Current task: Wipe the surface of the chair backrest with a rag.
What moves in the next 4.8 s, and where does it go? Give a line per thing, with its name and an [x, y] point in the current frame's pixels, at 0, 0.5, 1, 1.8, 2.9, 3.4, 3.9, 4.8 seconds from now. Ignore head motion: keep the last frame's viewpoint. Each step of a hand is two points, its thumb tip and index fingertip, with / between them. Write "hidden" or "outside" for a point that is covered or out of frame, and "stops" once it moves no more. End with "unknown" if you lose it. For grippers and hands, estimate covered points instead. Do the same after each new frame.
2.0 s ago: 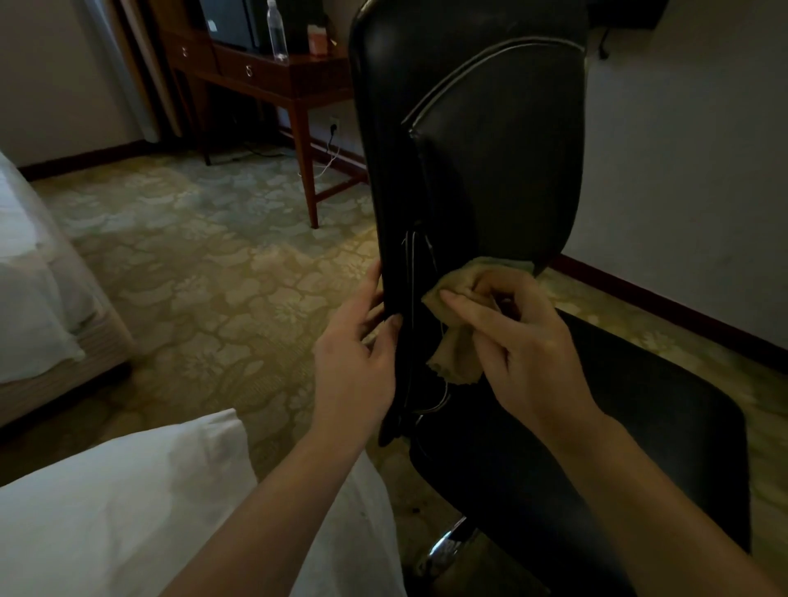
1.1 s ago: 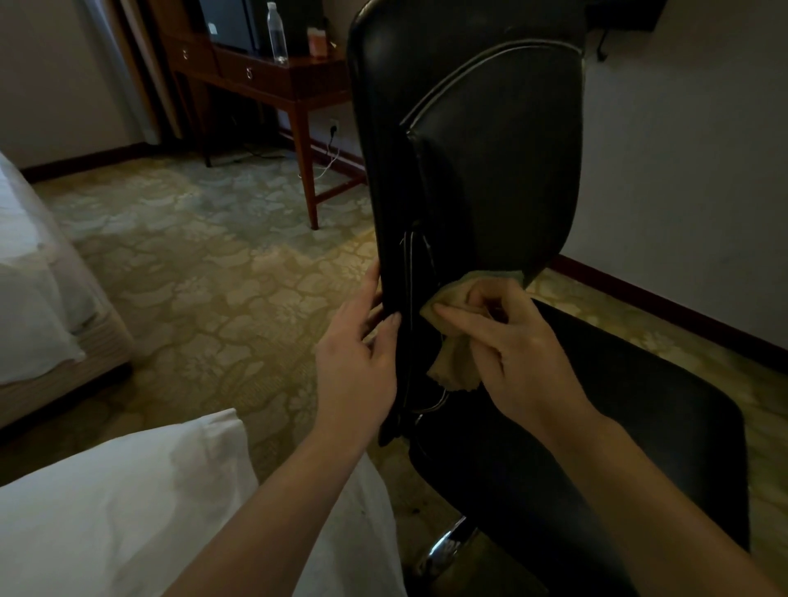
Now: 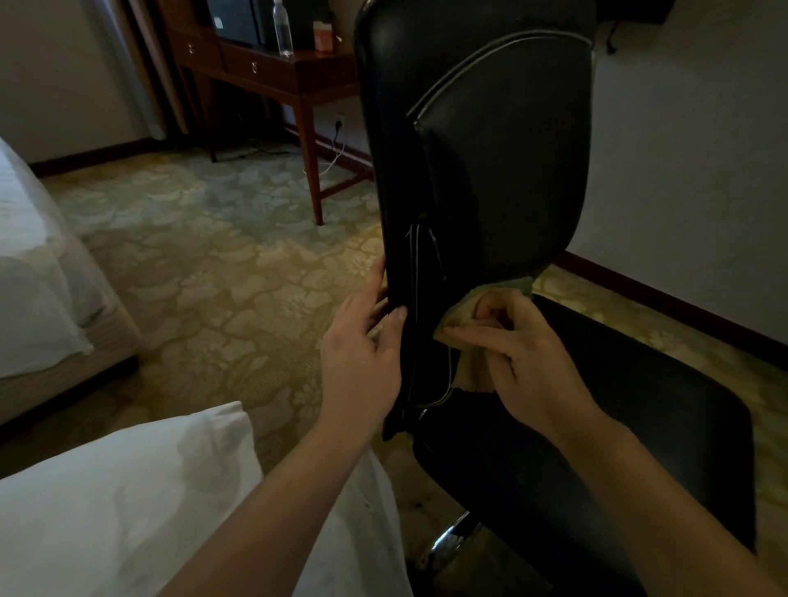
olive-yellow rag: [473, 329] [472, 321] [470, 307] [473, 332] [469, 322] [473, 350] [474, 379] [467, 351]
left hand: [394, 308]/[380, 250] [393, 309]/[379, 251] [393, 310]/[377, 252] [394, 310]/[378, 253] [398, 319]/[386, 269] [399, 338]/[395, 298] [401, 340]/[393, 299] [395, 357]/[386, 300]
right hand: [484, 335]/[447, 326] [482, 334]/[447, 333] [480, 313]/[453, 306] [485, 346]/[447, 339] [479, 333]/[446, 321] [481, 360]/[453, 347] [478, 389]/[450, 373] [476, 363]/[444, 347]

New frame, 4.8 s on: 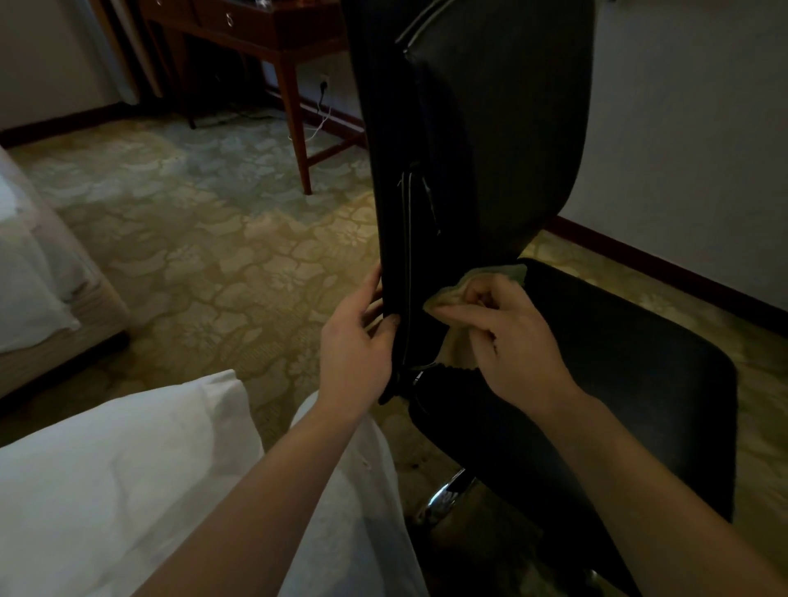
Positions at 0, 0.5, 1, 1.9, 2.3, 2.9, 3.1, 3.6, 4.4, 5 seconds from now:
olive-yellow rag: [463, 309] [466, 321] [466, 334] [461, 320] [459, 326] [464, 341] [465, 329] [462, 339] [457, 366] [447, 363]
right hand: [472, 321]/[440, 306] [477, 330]/[445, 315] [479, 344]/[450, 322] [467, 334]/[439, 313] [467, 338]/[441, 313] [477, 352]/[447, 330] [476, 342]/[447, 322] [476, 354]/[447, 330] [468, 374]/[443, 358] [462, 369]/[450, 343]

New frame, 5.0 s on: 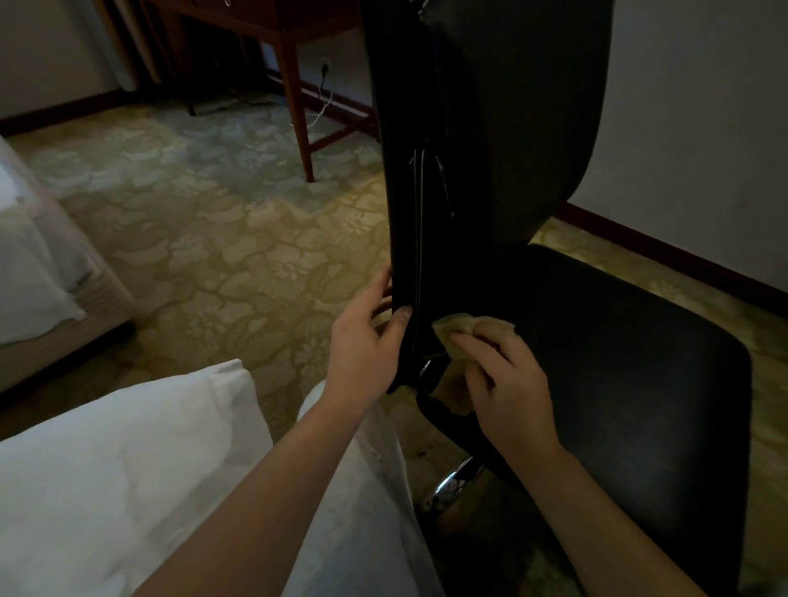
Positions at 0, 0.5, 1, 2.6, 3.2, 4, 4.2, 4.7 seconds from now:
olive-yellow rag: [458, 352] [446, 360] [443, 360] [447, 390] [483, 182] [430, 229] [442, 231] [448, 206]
left hand: [402, 308]/[392, 258] [396, 311]/[393, 273] [395, 314]/[390, 281] [396, 313]/[394, 284] [376, 154]/[406, 134] [384, 146]/[399, 137] [387, 165]/[394, 140] [390, 171]/[395, 142]
right hand: [474, 358]/[461, 331] [449, 374]/[436, 366] [448, 373]/[436, 364] [466, 398]/[448, 379] [507, 167]/[521, 108] [446, 246]/[421, 225] [459, 257]/[440, 219] [454, 246]/[432, 196]

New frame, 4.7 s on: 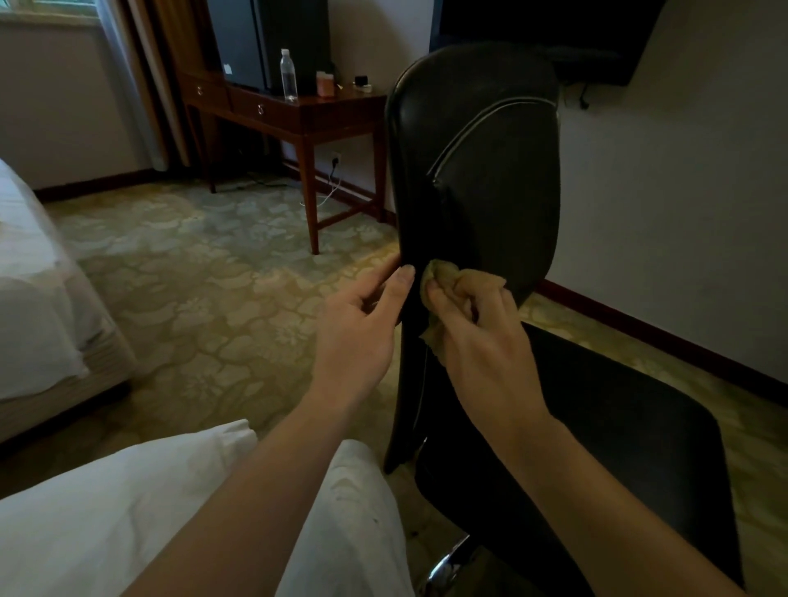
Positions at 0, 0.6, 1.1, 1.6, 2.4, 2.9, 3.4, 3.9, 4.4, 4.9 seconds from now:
olive-yellow rag: [446, 294] [439, 304] [459, 335] [437, 338] [445, 380] [430, 373] [434, 338] [440, 385] [425, 402] [424, 377]
left hand: [404, 269]/[408, 249] [404, 273]/[406, 252] [398, 300]/[401, 261] [406, 337]/[398, 281] [409, 334]/[401, 283] [408, 334]/[400, 286] [408, 336]/[403, 283] [409, 345]/[401, 298] [402, 356]/[396, 314] [401, 357]/[397, 315]
right hand: [451, 324]/[434, 286] [442, 332]/[427, 295] [466, 345]/[460, 316] [435, 373]/[424, 344] [449, 405]/[439, 375] [422, 396]/[421, 366] [444, 365]/[431, 334] [447, 399]/[448, 363] [430, 410]/[423, 386] [424, 389]/[423, 362]

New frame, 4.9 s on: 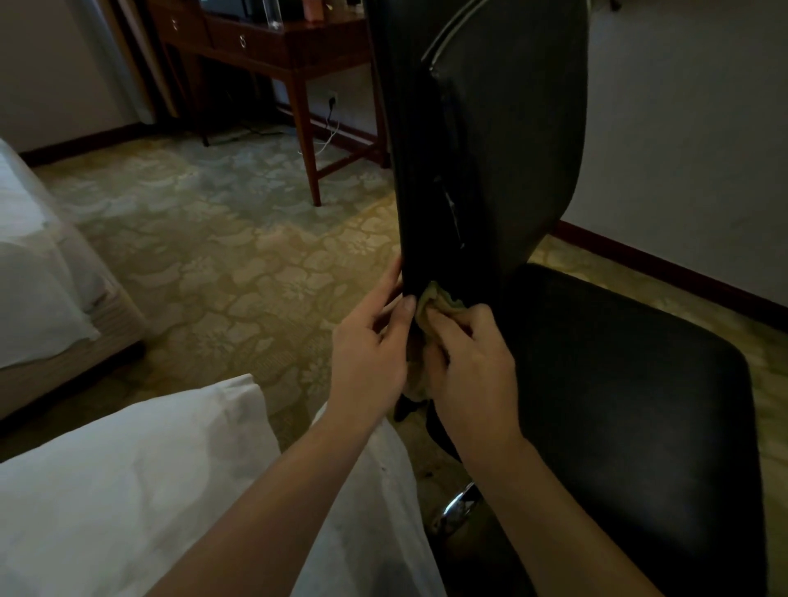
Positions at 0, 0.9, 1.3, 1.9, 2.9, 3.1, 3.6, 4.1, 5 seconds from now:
olive-yellow rag: [430, 324] [430, 376] [438, 346] [459, 378] [439, 364] [429, 360] [429, 362] [436, 412] [432, 401]
left hand: [403, 302]/[396, 256] [406, 314]/[408, 277] [409, 316]/[411, 280] [409, 315]/[409, 282] [406, 339]/[408, 312] [409, 335]/[411, 316] [408, 333]/[411, 315] [411, 330]/[410, 316] [409, 353]/[402, 329]
right hand: [430, 337]/[428, 307] [436, 382]/[427, 358] [443, 362]/[443, 325] [464, 397]/[462, 362] [440, 388]/[443, 353] [421, 381]/[424, 351] [426, 382]/[429, 349] [435, 432]/[438, 403] [430, 416]/[432, 388]

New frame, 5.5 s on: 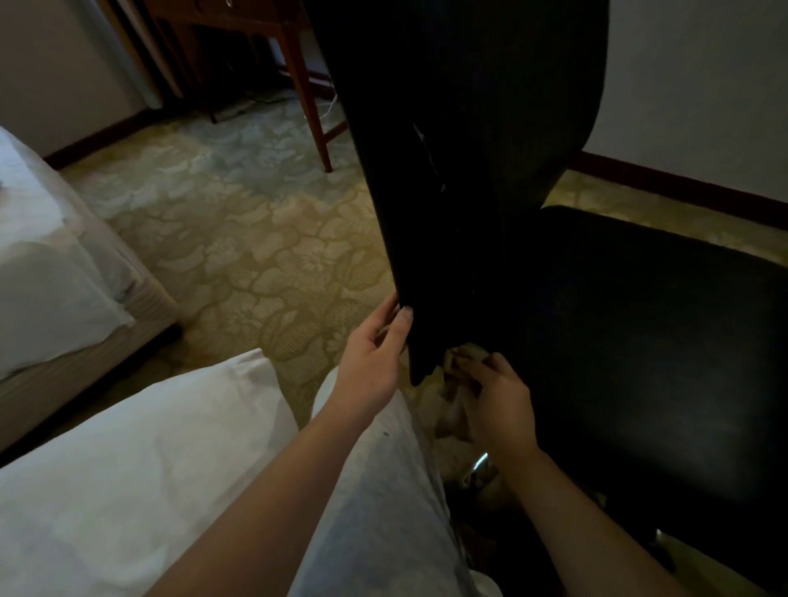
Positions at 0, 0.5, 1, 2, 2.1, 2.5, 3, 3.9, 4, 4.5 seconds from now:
olive-yellow rag: [457, 379] [522, 305] outside outside outside outside outside outside outside outside
left hand: [403, 312]/[401, 290] [403, 223]/[389, 179] [334, 29]/outside outside outside [333, 9]/outside outside outside outside outside
right hand: [465, 382]/[457, 359] [539, 297]/[538, 257] [477, 50]/outside outside outside outside outside outside outside outside

